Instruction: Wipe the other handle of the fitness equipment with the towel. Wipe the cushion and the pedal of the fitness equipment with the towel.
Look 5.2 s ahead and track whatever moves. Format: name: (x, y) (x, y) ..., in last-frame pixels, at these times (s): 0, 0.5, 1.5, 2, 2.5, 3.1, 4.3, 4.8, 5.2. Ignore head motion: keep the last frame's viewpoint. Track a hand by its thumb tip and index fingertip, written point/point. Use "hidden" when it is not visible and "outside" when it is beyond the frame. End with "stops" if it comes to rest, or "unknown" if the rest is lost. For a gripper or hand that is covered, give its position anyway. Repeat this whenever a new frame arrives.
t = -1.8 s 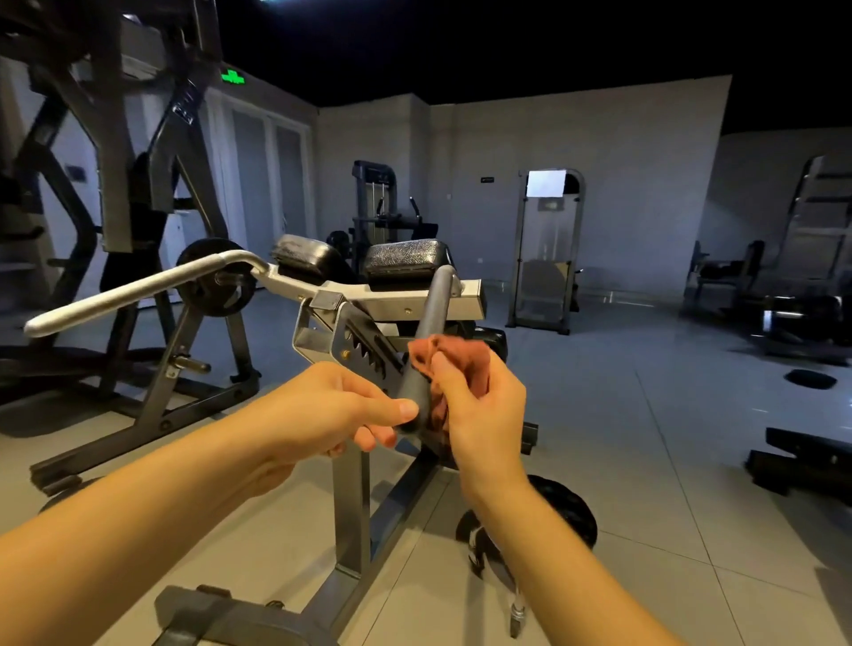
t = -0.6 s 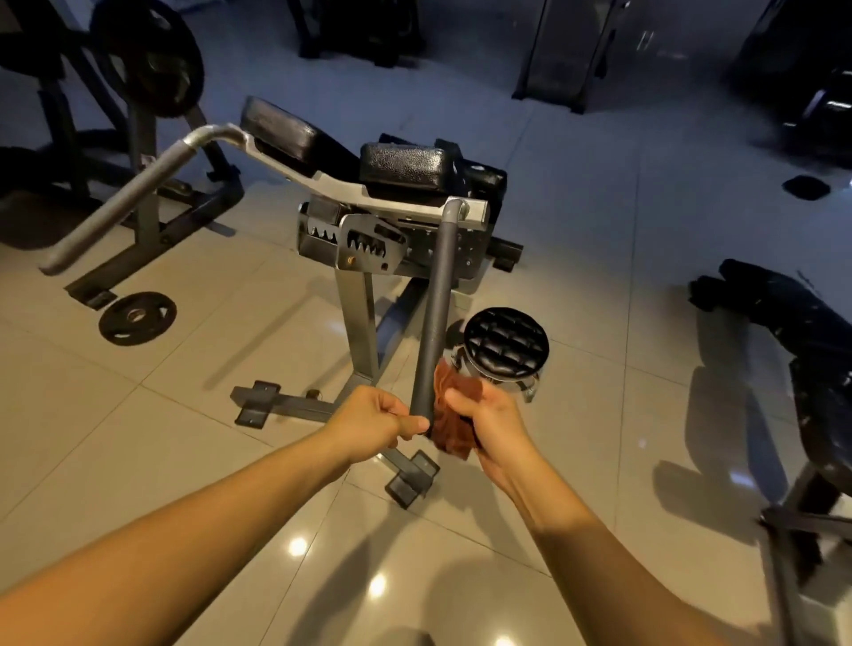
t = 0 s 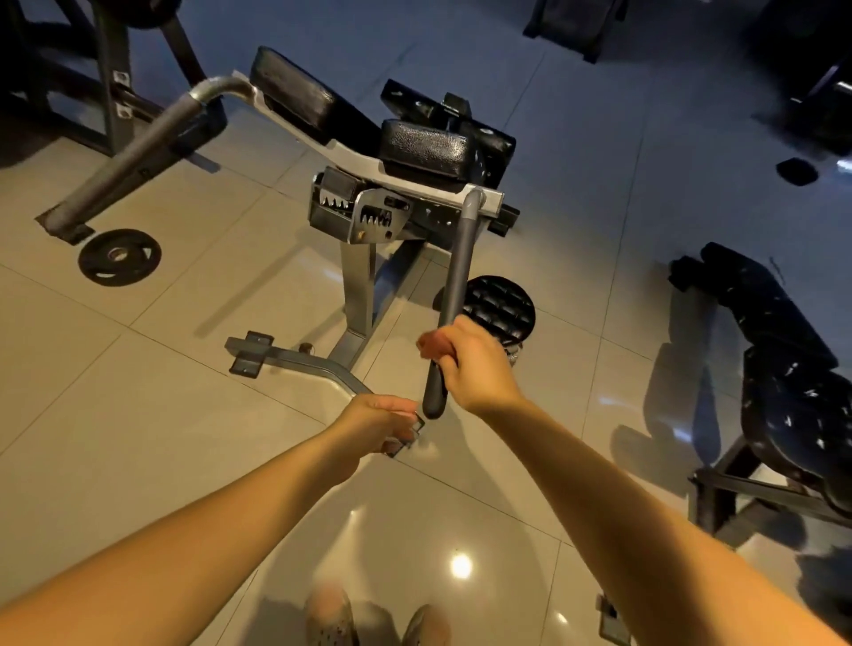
reddish-brown towel: (434, 345) (480, 458) (632, 265) (581, 168) (559, 113) (544, 99) (441, 132) (447, 129) (423, 131)
left hand: (414, 419)/(419, 416) (397, 415)/(411, 404) (624, 246)/(603, 261) (570, 155)/(556, 163) (549, 97)/(537, 122) (541, 100)/(538, 114) (488, 174)/(429, 142) (475, 170)/(424, 148) (473, 166)/(423, 150)
right hand: (440, 352)/(422, 351) (480, 456)/(474, 454) (647, 248)/(638, 227) (588, 188)/(571, 142) (564, 115)/(556, 97) (534, 84)/(524, 89) (438, 131)/(436, 131) (447, 130)/(446, 132) (418, 128)/(415, 130)

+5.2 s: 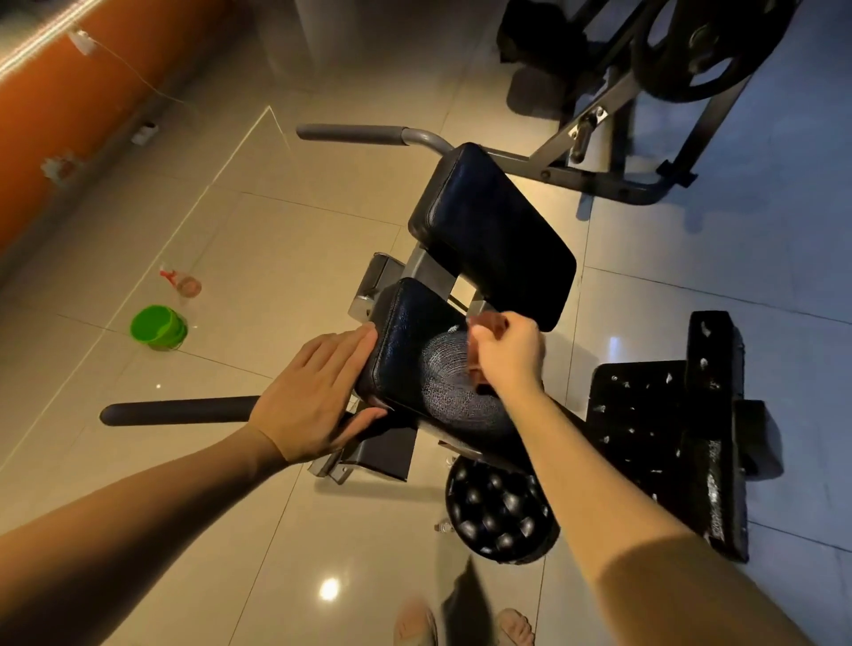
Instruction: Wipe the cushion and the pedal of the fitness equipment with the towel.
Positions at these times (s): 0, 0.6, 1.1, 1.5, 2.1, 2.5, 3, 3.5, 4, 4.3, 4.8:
reddish-brown towel: (482, 340) (454, 390) (453, 387) (472, 394) (484, 430) (470, 354) (523, 436) (522, 411) (515, 396) (424, 363) (441, 401)
right hand: (477, 331)/(479, 329) (451, 380)/(452, 371) (451, 377)/(451, 382) (466, 383)/(473, 381) (480, 420)/(480, 418) (465, 341)/(473, 337) (517, 417)/(523, 417) (517, 393)/(522, 397) (513, 383)/(511, 382) (417, 359)/(419, 360) (436, 395)/(439, 390)

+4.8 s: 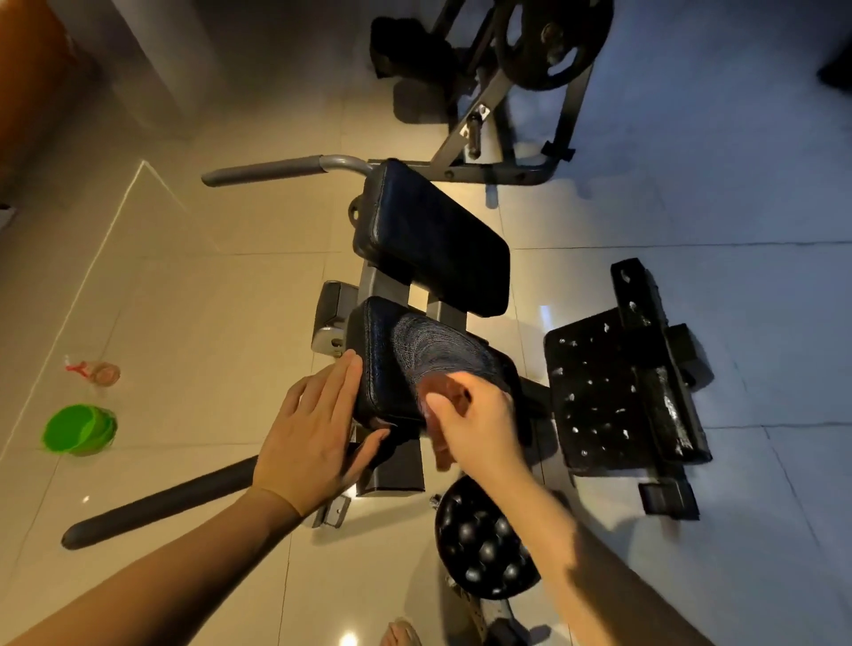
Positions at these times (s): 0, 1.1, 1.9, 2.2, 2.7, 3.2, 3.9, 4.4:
reddish-brown towel: (438, 402) (466, 367) (499, 412) (412, 356) (415, 335) (439, 329) (458, 396) (464, 379)
left hand: (383, 426)/(353, 358) (382, 424)/(354, 357) (380, 424)/(351, 356) (385, 425)/(351, 356) (403, 420)/(361, 343) (409, 434)/(367, 351) (407, 442)/(366, 352) (405, 441)/(363, 354)
right hand: (432, 398)/(433, 393) (457, 351)/(461, 347) (491, 405)/(492, 403) (410, 359)/(410, 352) (409, 338)/(411, 331) (434, 330)/(435, 329) (459, 390)/(466, 388) (454, 367)/(461, 369)

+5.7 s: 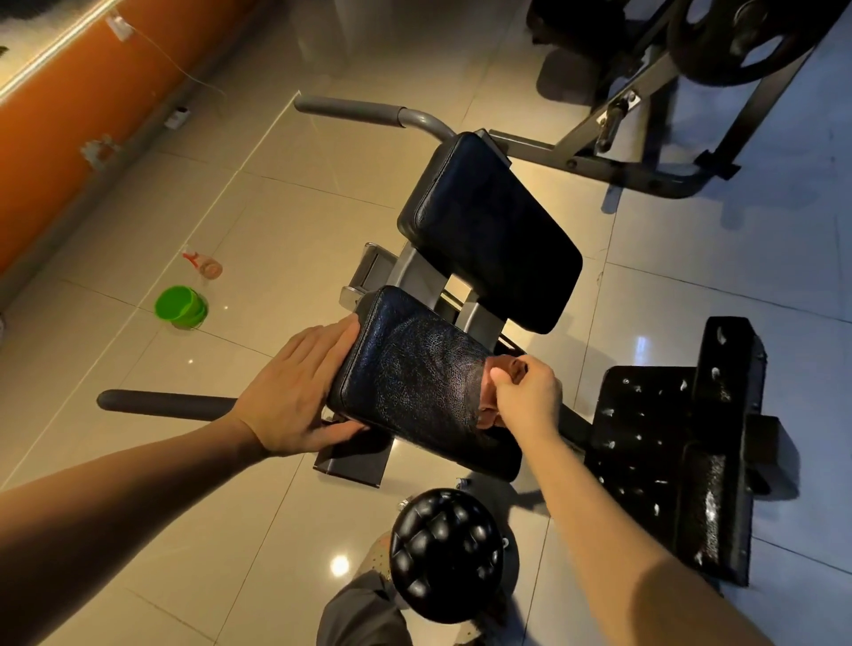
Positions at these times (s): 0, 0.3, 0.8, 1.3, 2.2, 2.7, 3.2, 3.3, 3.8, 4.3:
reddish-brown towel: (495, 384) (507, 403) (491, 375) (479, 391) (450, 360) (410, 329) (410, 338) (400, 399) (398, 395) (441, 410)
right hand: (494, 370)/(499, 370) (509, 393)/(512, 393) (489, 365)/(493, 368) (474, 385)/(477, 388) (442, 356)/(445, 356) (408, 330)/(410, 329) (404, 340)/(409, 335) (393, 401)/(395, 393) (393, 397)/(399, 389) (437, 408)/(441, 403)

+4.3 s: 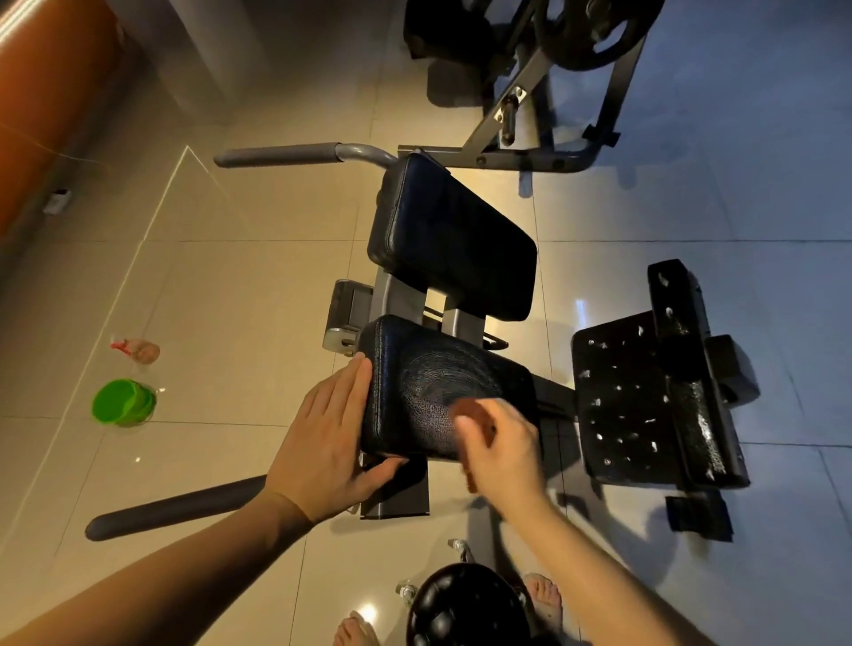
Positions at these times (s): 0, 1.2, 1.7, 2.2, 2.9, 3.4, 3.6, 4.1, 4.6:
reddish-brown towel: (469, 420) (524, 387) (501, 398) (501, 374) (431, 405) (452, 420) (474, 349) (461, 369) (461, 361)
right hand: (464, 419)/(466, 413) (520, 389)/(523, 390) (495, 400)/(498, 400) (492, 379)/(497, 380) (427, 412)/(424, 406) (451, 420)/(451, 413) (468, 349)/(474, 350) (458, 372)/(463, 372) (456, 363)/(457, 363)

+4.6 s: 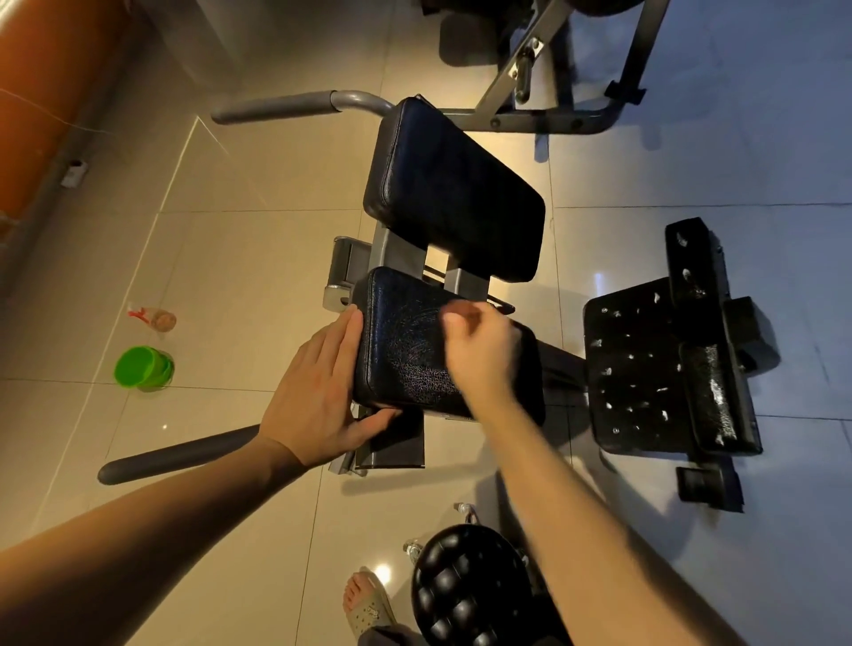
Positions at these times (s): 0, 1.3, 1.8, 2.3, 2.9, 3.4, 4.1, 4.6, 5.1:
reddish-brown towel: (458, 316) (486, 308) (415, 307) (382, 370) (465, 311) (441, 331) (517, 372) (505, 346) (459, 340)
right hand: (452, 317)/(453, 318) (476, 307)/(478, 312) (405, 306)/(407, 306) (381, 375)/(384, 365) (457, 306)/(462, 308) (435, 331)/(435, 332) (508, 364)/(510, 367) (500, 347)/(501, 350) (451, 341)/(454, 345)

